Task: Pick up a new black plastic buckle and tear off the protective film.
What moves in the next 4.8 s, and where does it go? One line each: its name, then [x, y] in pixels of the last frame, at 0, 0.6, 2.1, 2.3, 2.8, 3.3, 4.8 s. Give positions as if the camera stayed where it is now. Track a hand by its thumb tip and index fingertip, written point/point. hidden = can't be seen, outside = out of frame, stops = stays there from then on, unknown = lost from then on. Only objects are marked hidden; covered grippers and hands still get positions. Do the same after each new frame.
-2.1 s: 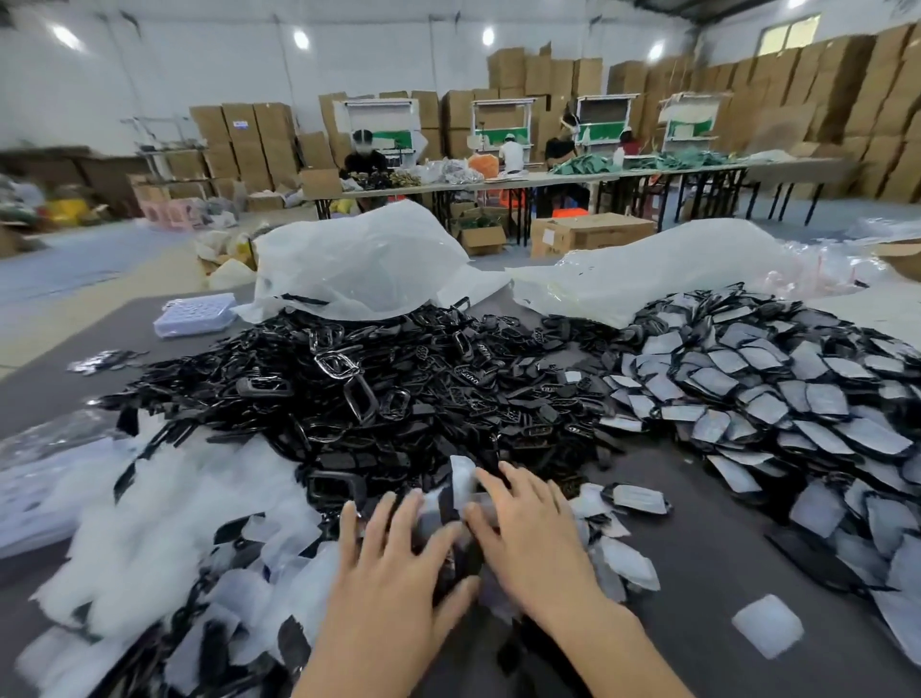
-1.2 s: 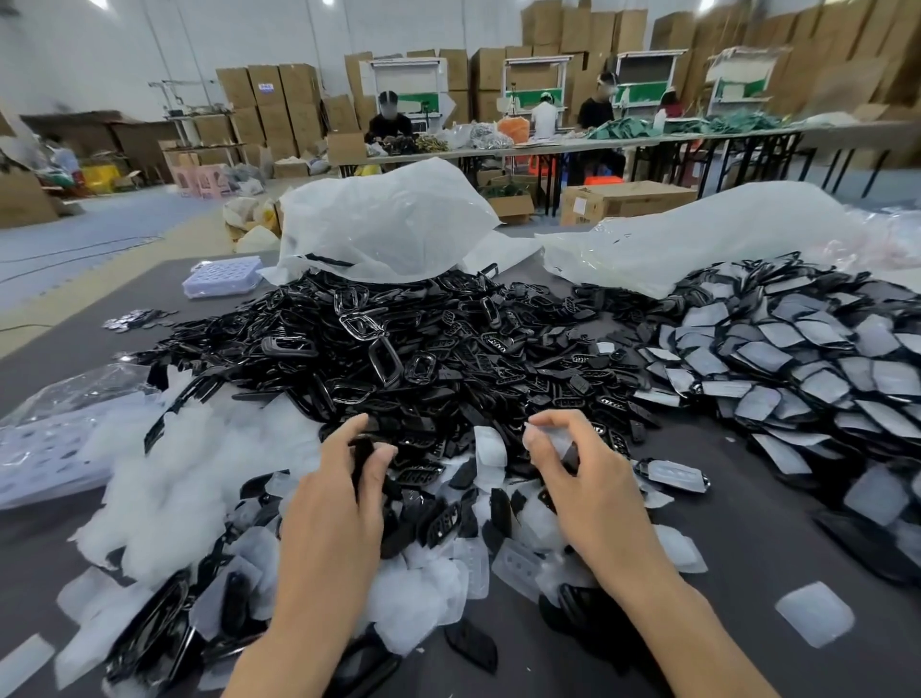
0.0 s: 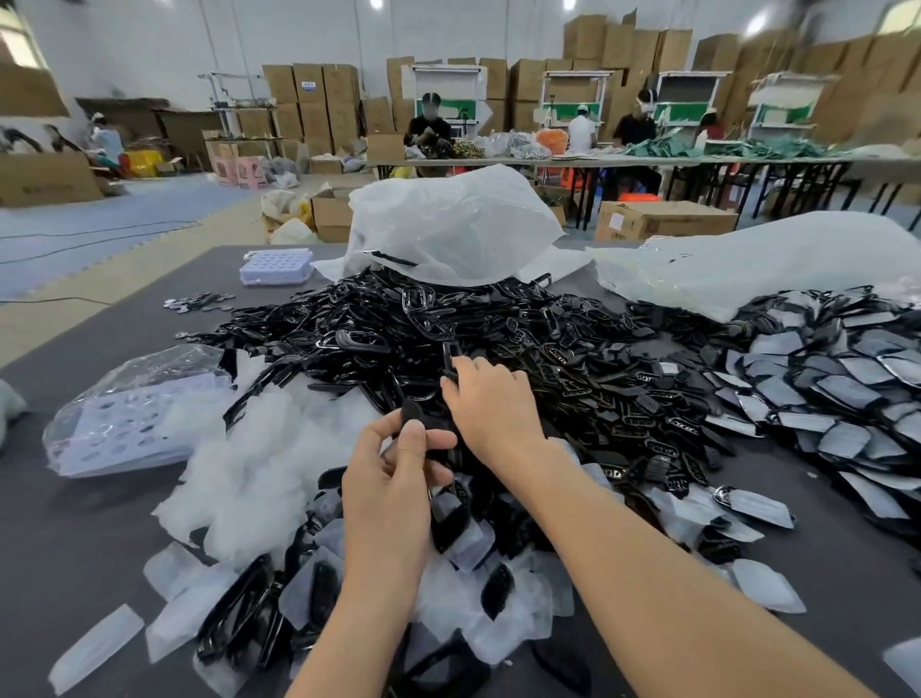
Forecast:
black plastic buckle frame: [450, 361] [551, 469] [552, 458] [559, 464] [557, 468] [573, 441] [635, 438]
small black plastic insert: [413, 414] [511, 451] [525, 470] [529, 468] [533, 464] [537, 461] [620, 435]
left hand: [411, 421]/[419, 412] [496, 450]/[508, 449] [508, 463]/[517, 460] [514, 463]/[520, 466] [525, 473]/[518, 469] [535, 475]/[518, 469] [571, 550]/[567, 542]
right hand: [446, 374]/[460, 363] [580, 441]/[541, 470] [566, 475]/[552, 438] [589, 449]/[560, 453] [576, 452]/[555, 462] [599, 444]/[578, 446] [640, 428]/[631, 433]

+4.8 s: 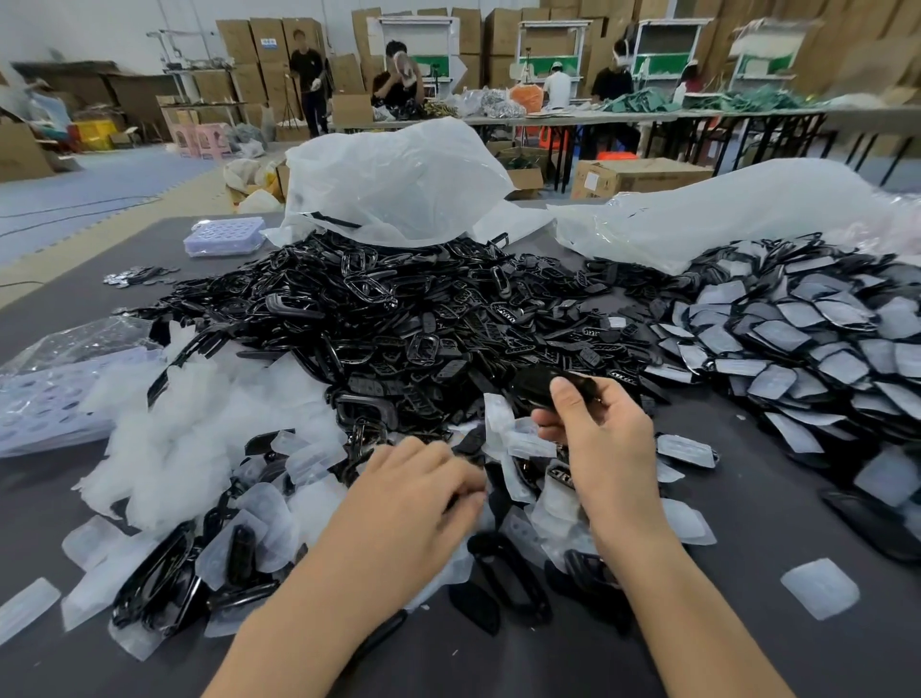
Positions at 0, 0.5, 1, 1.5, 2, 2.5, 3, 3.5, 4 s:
black plastic buckle frame: [555, 387] [552, 387] [499, 402] [489, 416] [452, 420] [471, 419] [475, 422] [470, 420] [476, 427]
small black plastic insert: [541, 384] [538, 383] [484, 399] hidden hidden hidden hidden hidden hidden
translucent protective film: hidden [478, 522] [463, 436] [460, 426] [450, 420] [461, 418] [465, 423] [458, 421] [466, 428]
left hand: [487, 497]/[487, 491] [497, 504]/[474, 510] [452, 429]/[449, 423] [439, 418]/[438, 423] [435, 417]/[446, 407] [433, 423]/[462, 410] [440, 430]/[450, 437] [438, 430]/[462, 434] [449, 437]/[468, 441]
right hand: [560, 377]/[552, 382] [559, 379]/[551, 384] [502, 398]/[494, 396] [471, 415]/[467, 401] [482, 404]/[448, 400] [465, 418]/[459, 396] [462, 422]/[461, 403] [480, 406]/[455, 401] [471, 416]/[463, 411]

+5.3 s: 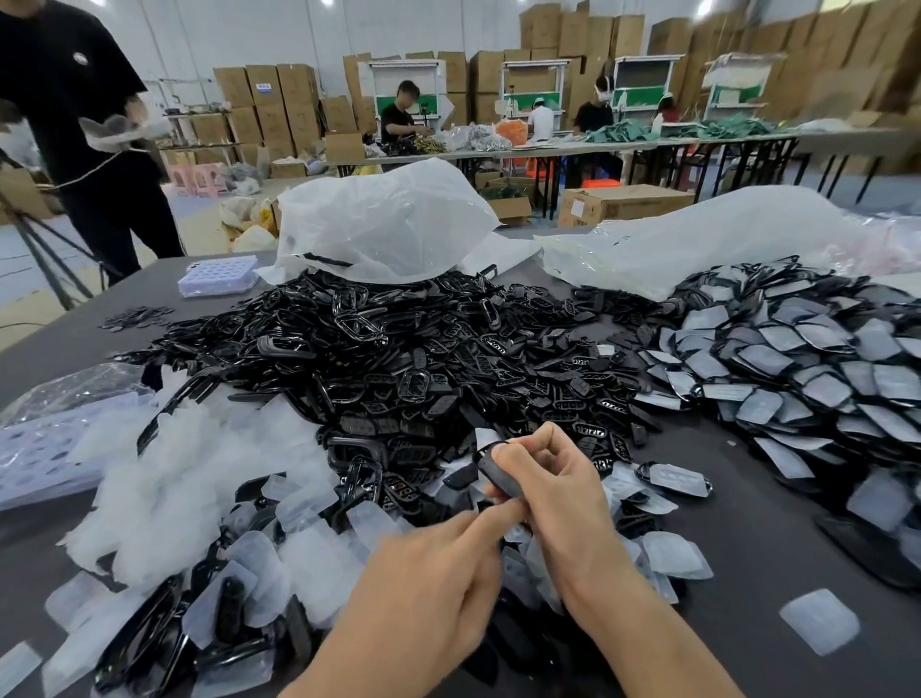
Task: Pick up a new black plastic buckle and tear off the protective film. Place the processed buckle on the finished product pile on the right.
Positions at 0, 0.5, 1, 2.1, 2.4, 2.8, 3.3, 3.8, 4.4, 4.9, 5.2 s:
black plastic buckle frame: [499, 472] [496, 481] [465, 470] hidden hidden hidden hidden hidden hidden hidden hidden
translucent protective film: [499, 476] [498, 487] [457, 472] hidden hidden hidden hidden hidden hidden hidden hidden
black plastic buckle frame: hidden hidden hidden hidden hidden [544, 467] [535, 464] [478, 445] [541, 414] [465, 472] [459, 472]
small black plastic insert: hidden hidden hidden hidden hidden hidden [433, 479] [439, 468] [425, 456] [431, 469] [452, 474]
left hand: [497, 552]/[535, 507] [450, 512]/[480, 472] [438, 465]/[458, 472] [528, 554]/[518, 506] [500, 563]/[498, 533] [527, 613]/[515, 573] [429, 475]/[442, 458] [429, 456]/[448, 452] [437, 473]/[440, 451] [418, 467]/[438, 441] [435, 478]/[444, 470]
right hand: [491, 453]/[517, 465] [481, 456]/[504, 466] [457, 457]/[443, 445] [668, 377]/[678, 333] [522, 457]/[519, 435] [528, 457]/[519, 438] [514, 450]/[502, 433] [507, 437]/[494, 421] [551, 419]/[536, 390] [484, 460]/[460, 454] [471, 465]/[443, 448]

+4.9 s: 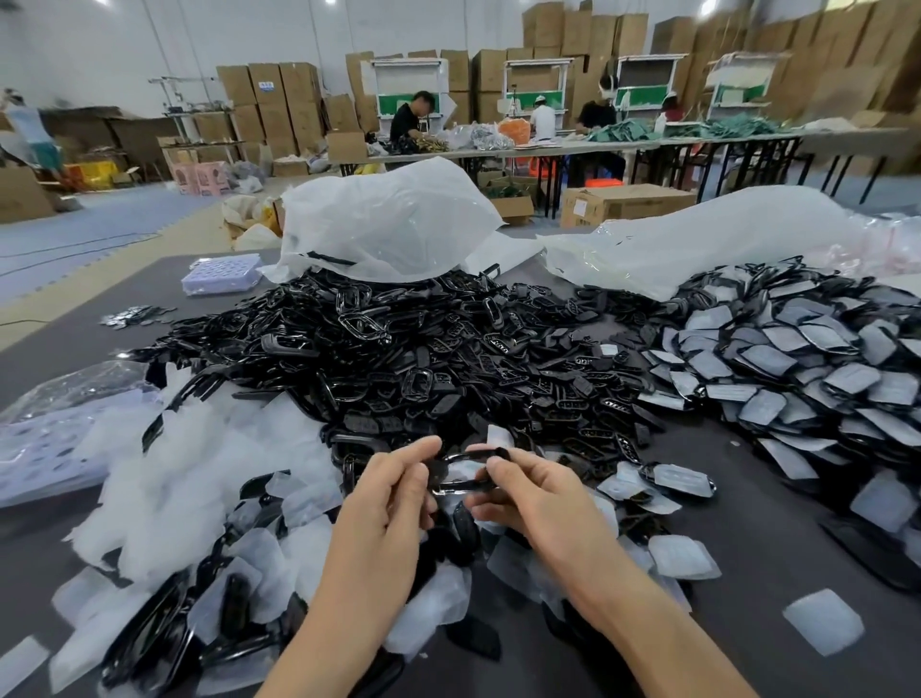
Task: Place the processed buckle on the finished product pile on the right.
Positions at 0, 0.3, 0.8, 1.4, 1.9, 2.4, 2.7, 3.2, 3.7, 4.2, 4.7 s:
black plastic buckle frame: [468, 471] [462, 471] [449, 480] [563, 421] [526, 428] [486, 459] [484, 465] [477, 469] [493, 471] [472, 477] [476, 476]
small black plastic insert: [435, 468] [455, 472] [449, 480] [553, 417] [516, 425] hidden hidden hidden hidden hidden hidden
translucent protective film: hidden hidden hidden [510, 504] [475, 479] [467, 472] [462, 472] [467, 469] [488, 471] [462, 480] [468, 477]
left hand: [421, 466]/[441, 440] [438, 476]/[447, 468] [439, 479]/[452, 462] [499, 543]/[501, 503] [463, 488]/[477, 474] [449, 472]/[456, 476] [444, 473]/[446, 476] [441, 475]/[445, 461] [442, 479]/[464, 464] stops
right hand: [487, 459]/[463, 452] [474, 463]/[447, 447] [466, 475]/[440, 455] [561, 423]/[559, 407] [524, 433]/[518, 417] [467, 457]/[464, 431] [475, 456]/[452, 437] [466, 472]/[460, 446] [459, 477]/[480, 458] [469, 466]/[455, 459] [461, 465]/[459, 445]

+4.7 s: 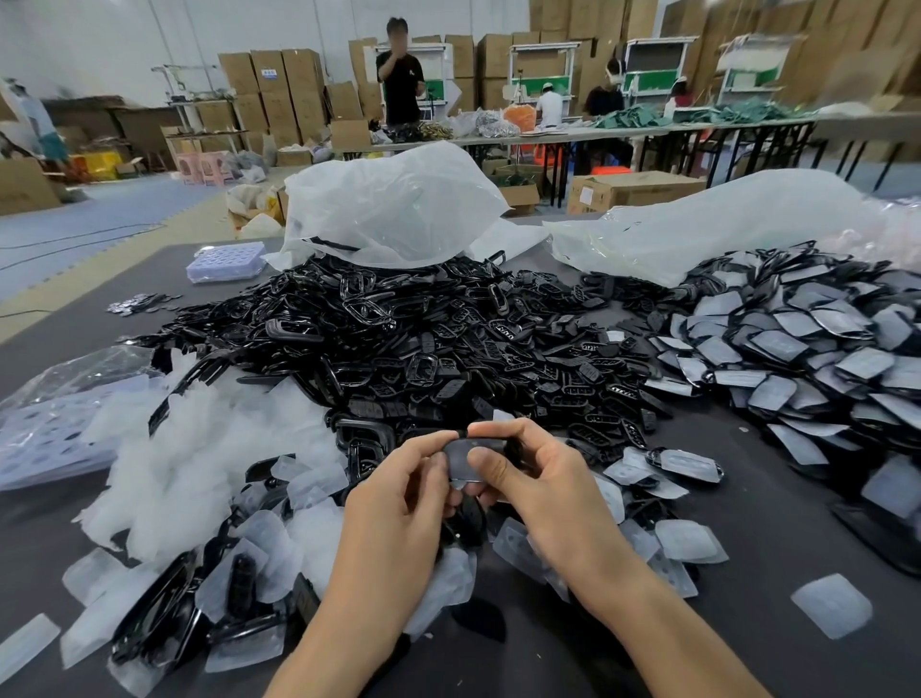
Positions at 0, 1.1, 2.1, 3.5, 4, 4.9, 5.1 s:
black plastic buckle frame: [482, 459] [479, 450] [490, 498] [507, 476] [512, 473] [509, 480] [488, 486]
translucent protective film: [473, 461] [474, 452] [490, 502] [507, 481] [512, 477] [509, 484] [485, 489]
left hand: [441, 461]/[469, 444] [449, 463]/[474, 439] [460, 482]/[511, 443] [446, 481]/[472, 449] [492, 519]/[525, 496] [443, 484]/[474, 468] [464, 475]/[475, 449]
right hand: [466, 449]/[465, 428] [489, 432]/[458, 428] [470, 476]/[469, 476] [491, 449]/[510, 466] [496, 451]/[514, 465] [492, 453]/[510, 468] [466, 459]/[467, 467]

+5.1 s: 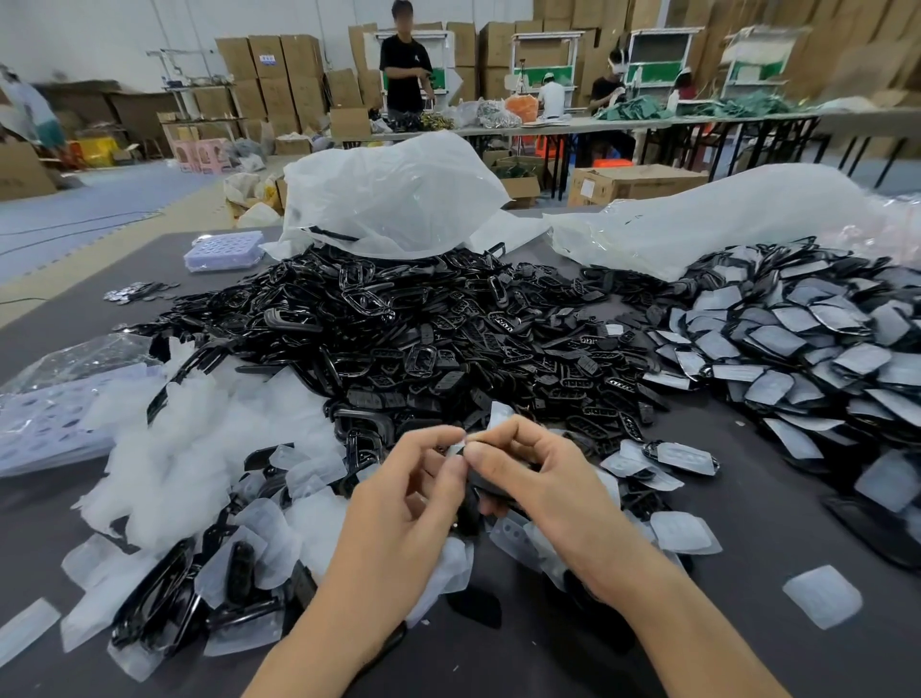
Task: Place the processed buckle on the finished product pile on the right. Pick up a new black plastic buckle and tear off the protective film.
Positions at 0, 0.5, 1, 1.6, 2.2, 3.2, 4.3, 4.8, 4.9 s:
black plastic buckle frame: [486, 476] [462, 458] [478, 466] hidden hidden hidden hidden hidden hidden
translucent protective film: [484, 479] [455, 460] [470, 467] hidden hidden hidden hidden hidden hidden
black plastic buckle frame: hidden hidden hidden hidden hidden [588, 435] [482, 447] [541, 426] [529, 424]
small black plastic insert: hidden hidden hidden hidden hidden [353, 458] [457, 436] [482, 454] [479, 451]
left hand: [462, 465]/[474, 440] [453, 463]/[463, 444] [444, 468]/[480, 451] [493, 514]/[517, 468] [465, 540]/[457, 493] [373, 449]/[368, 463] [433, 438]/[459, 423] [462, 459]/[476, 451] [461, 459]/[471, 451]
right hand: [465, 449]/[466, 457] [471, 451]/[460, 445] [485, 454]/[479, 457] [846, 339]/[904, 321] [531, 446]/[529, 436] [562, 413]/[559, 425] [502, 438]/[487, 427] [539, 424]/[529, 382] [528, 426]/[514, 386]

